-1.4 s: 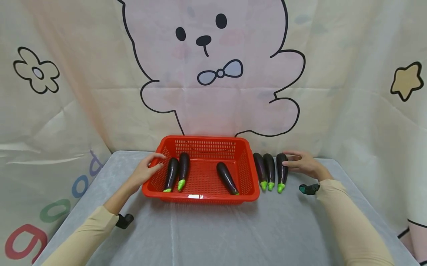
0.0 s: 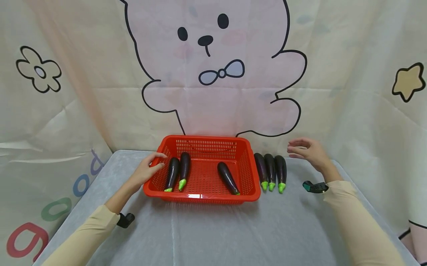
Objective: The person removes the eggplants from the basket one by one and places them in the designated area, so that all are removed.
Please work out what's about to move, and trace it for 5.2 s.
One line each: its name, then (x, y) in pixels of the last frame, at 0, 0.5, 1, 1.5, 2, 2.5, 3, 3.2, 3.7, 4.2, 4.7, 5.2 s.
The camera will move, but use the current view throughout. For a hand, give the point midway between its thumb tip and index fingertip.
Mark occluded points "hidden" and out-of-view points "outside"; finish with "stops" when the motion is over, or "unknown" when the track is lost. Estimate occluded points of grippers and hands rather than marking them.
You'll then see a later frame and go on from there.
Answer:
purple eggplant with green stem: (185, 171) (185, 171) (185, 171) (185, 171) (185, 171) (185, 171) (185, 171) (185, 171) (185, 171) (186, 171) (188, 171) (188, 161)
right hand: (293, 147) (272, 142) (250, 138) (231, 137) (214, 138) (198, 145) (191, 151) (190, 153) (188, 156) (186, 159) (186, 159) (187, 148)

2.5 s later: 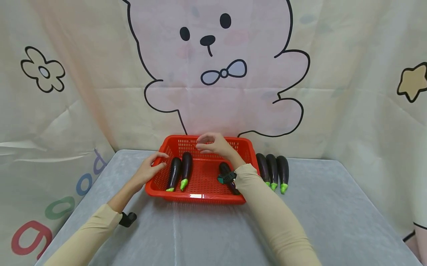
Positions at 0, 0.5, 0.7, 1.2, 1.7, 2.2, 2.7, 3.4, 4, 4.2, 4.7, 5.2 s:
purple eggplant with green stem: (186, 171) (186, 171) (186, 171) (186, 171) (188, 170) (189, 171) (190, 161) (205, 147) (226, 144) (232, 143) (256, 145) (285, 153)
right hand: (200, 145) (193, 151) (192, 153) (190, 156) (187, 159) (188, 159) (189, 148) (207, 134) (228, 131) (236, 130) (261, 131) (290, 137)

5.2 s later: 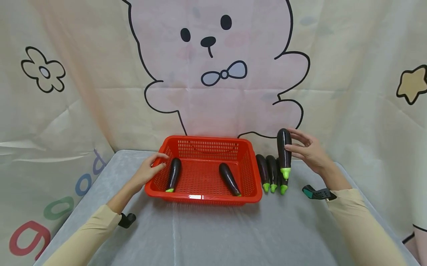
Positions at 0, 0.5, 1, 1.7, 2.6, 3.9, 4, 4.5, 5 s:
purple eggplant with green stem: (285, 154) (301, 163) (303, 170) (298, 174) (296, 176) stops
right hand: (290, 138) (308, 150) (309, 158) (304, 163) (301, 165) (285, 150) (281, 148) (259, 142) (238, 141)

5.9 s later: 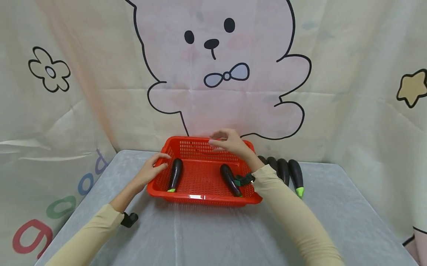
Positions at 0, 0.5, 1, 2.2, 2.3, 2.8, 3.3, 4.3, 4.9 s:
purple eggplant with green stem: (176, 175) (176, 175) (176, 175) (176, 175) (176, 175) (175, 174) (181, 169) (211, 154) (229, 151)
right hand: (212, 141) (197, 145) (189, 153) (177, 165) (176, 165) (176, 163) (183, 155) (215, 139) (235, 136)

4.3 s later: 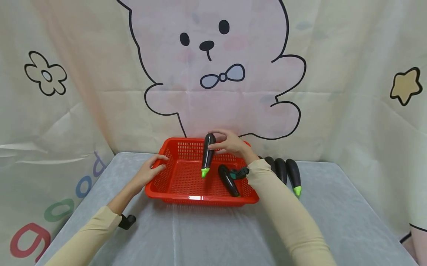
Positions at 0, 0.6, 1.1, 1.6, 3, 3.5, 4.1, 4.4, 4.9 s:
purple eggplant with green stem: (208, 154) (226, 151) (247, 151) (267, 152) (310, 172) (312, 174) (306, 177) stops
right hand: (212, 140) (232, 137) (254, 135) (276, 136) (316, 157) (319, 162) (311, 165) (311, 166) (316, 163)

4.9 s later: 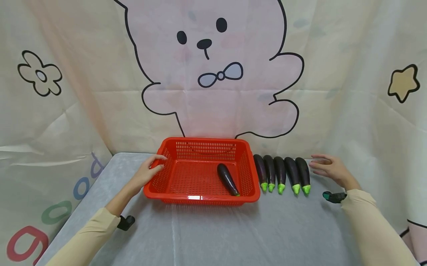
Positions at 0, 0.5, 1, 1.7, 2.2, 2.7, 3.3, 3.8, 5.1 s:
right hand: (315, 161) (311, 147) (288, 138) (251, 131) (229, 136) (217, 145) (215, 155) (217, 162) (215, 163)

